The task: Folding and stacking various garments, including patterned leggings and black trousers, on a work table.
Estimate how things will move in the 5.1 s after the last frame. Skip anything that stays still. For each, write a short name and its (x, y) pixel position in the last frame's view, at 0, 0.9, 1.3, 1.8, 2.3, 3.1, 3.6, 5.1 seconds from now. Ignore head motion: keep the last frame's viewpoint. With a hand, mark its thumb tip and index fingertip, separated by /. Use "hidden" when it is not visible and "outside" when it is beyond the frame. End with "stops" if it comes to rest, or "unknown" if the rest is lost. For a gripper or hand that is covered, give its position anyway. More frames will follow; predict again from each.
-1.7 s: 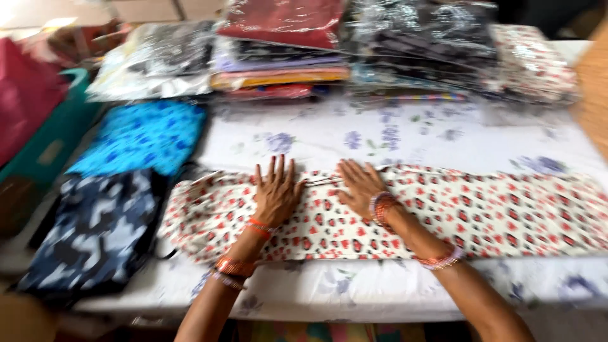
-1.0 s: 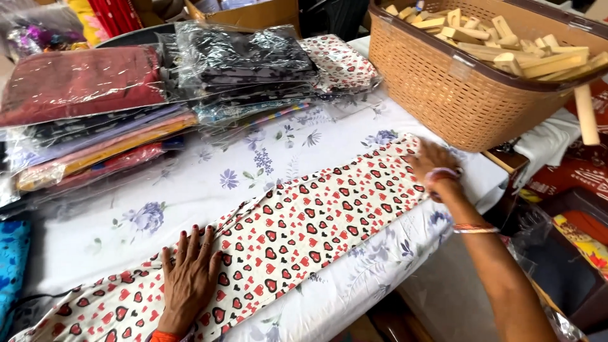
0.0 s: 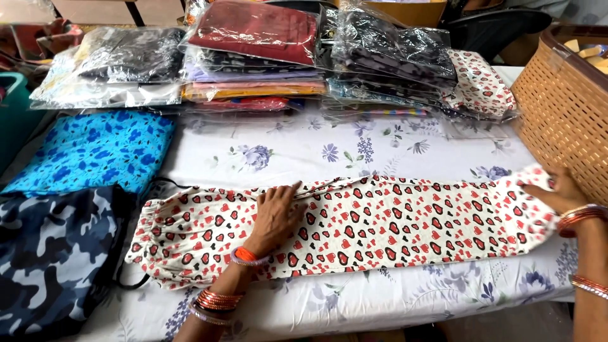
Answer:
white heart-print leggings: (342, 228) (286, 224) (277, 222) (275, 222) (281, 225) (344, 207) (354, 215) (345, 216)
left hand: (304, 204)/(298, 182) (252, 161)/(271, 161) (231, 153)/(265, 158) (192, 153)/(223, 153) (248, 184)/(241, 174) (297, 182)/(289, 172) (367, 195)/(351, 170) (309, 246)/(289, 216)
right hand: (522, 189)/(545, 172) (280, 200)/(280, 175) (250, 195)/(251, 173) (237, 206)/(237, 180) (379, 190)/(394, 173) (432, 174)/(441, 158) (392, 203)/(387, 175) (442, 224)/(453, 195)

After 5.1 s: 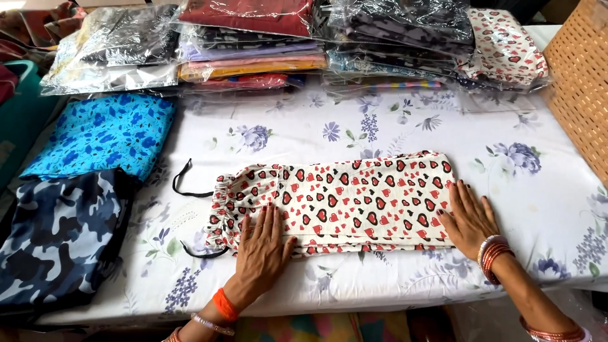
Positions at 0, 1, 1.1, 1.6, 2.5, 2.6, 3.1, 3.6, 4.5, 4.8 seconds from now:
white heart-print leggings: (333, 207) (335, 206) (336, 206) (346, 210) (373, 194) (366, 201) (351, 212) (353, 206) stops
left hand: (294, 237)/(275, 206) (294, 201)/(275, 170) (293, 199)/(278, 164) (343, 179)/(347, 154) (372, 169)/(380, 117) (363, 183)/(367, 136) (334, 212)/(331, 168) (333, 214)/(336, 162) (326, 217)/(328, 168) (326, 216)/(325, 170)
right hand: (441, 215)/(455, 184) (426, 228)/(427, 199) (427, 228)/(427, 198) (367, 281)/(359, 248) (463, 234)/(458, 226) (463, 239)/(459, 233) (444, 250)/(444, 244) (452, 251)/(441, 238) (462, 162)/(447, 158) (454, 163)/(443, 150)

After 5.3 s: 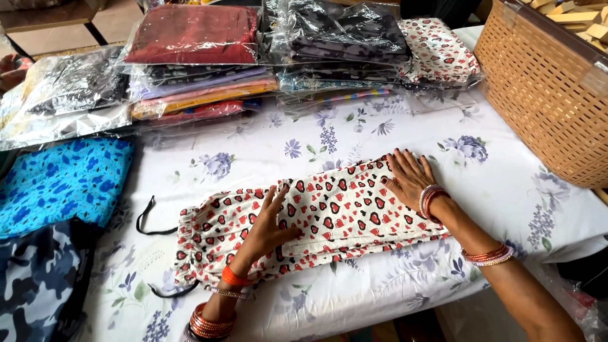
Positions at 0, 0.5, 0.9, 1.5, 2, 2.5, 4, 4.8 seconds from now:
white heart-print leggings: (312, 220) (308, 226) (308, 226) (312, 226) (307, 229) (253, 236) (240, 237) (246, 233)
left hand: (301, 233)/(283, 186) (339, 250)/(323, 212) (330, 248)/(305, 219) (324, 218)/(316, 197) (345, 263)/(330, 231) (346, 293)/(328, 254) outside (222, 215)/(202, 195)
right hand: (384, 183)/(391, 155) (381, 227)/(382, 193) (422, 219)/(436, 183) (425, 203)/(424, 176) (397, 172)/(389, 138) (230, 240)/(224, 202) (190, 263)/(184, 225) (270, 205)/(274, 175)

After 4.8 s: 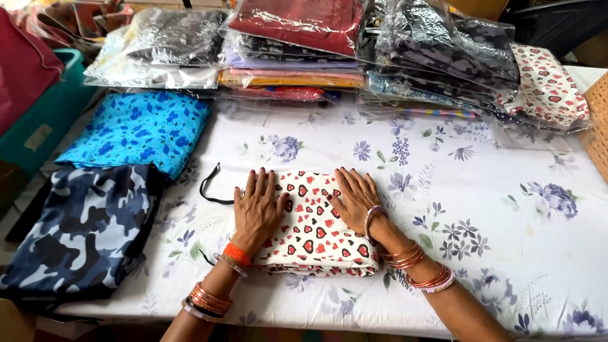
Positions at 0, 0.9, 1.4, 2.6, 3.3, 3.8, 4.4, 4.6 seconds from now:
white heart-print leggings: (309, 221) (309, 221) (309, 221) (316, 217) (321, 215) (267, 191) (100, 192) (102, 186)
left hand: (286, 194)/(271, 170) (283, 194)/(274, 169) (319, 202)/(315, 173) (264, 208)/(244, 202) (259, 196)/(256, 206) (243, 153)/(230, 126) (56, 128)/(43, 103) (1, 143)/(3, 131)
right hand: (332, 197)/(341, 169) (356, 310)/(343, 268) (328, 210)/(334, 174) (374, 174)/(376, 160) (378, 172)/(380, 160) (380, 171)/(381, 160) (383, 173)/(385, 162) (383, 175)/(385, 162)

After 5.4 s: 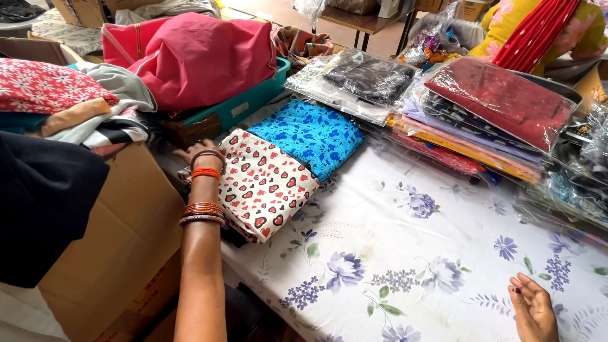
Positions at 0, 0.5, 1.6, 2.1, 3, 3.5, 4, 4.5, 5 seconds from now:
white heart-print leggings: (261, 183) (253, 187) (246, 182) stops
black trousers: hidden hidden outside outside (431, 332) (418, 315) (462, 303) outside outside
left hand: (222, 161)/(212, 141) (270, 161)/(264, 144) outside outside (416, 293)/(408, 282) (383, 257)/(377, 243) (553, 179)/(536, 177) outside outside

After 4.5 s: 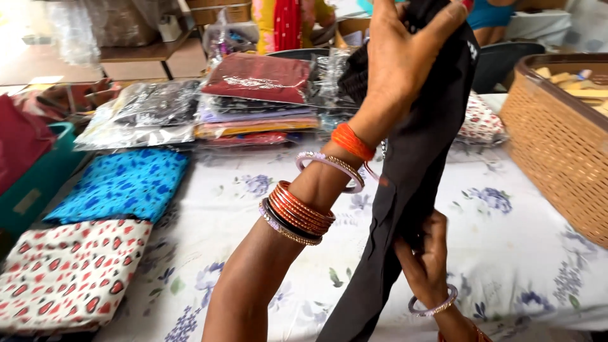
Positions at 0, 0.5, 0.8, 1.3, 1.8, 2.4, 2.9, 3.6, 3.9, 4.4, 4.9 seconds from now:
black trousers: (413, 171) (386, 169) (404, 150) (302, 176) (292, 214) (319, 227) (322, 240) (320, 240) (317, 240) (321, 243) (295, 252)
left hand: (458, 9)/outside (357, 11)/(350, 10) (392, 46)/(383, 30) (229, 156)/(218, 138) (215, 217)/(192, 186) (224, 273)/(225, 240) (202, 292)/(214, 276) (291, 260)/(285, 256) (295, 259)/(289, 257) (300, 268)/(294, 266) (309, 301)/(313, 297)
right hand: (400, 240)/(418, 208) (418, 252)/(414, 241) (520, 196)/(511, 188) (426, 165)/(436, 138) (387, 309)/(380, 245) (473, 219)/(471, 218) (486, 268)/(472, 260) (350, 181)/(345, 177) (338, 173)/(336, 156) (339, 169)/(346, 166) (296, 223)/(291, 196)

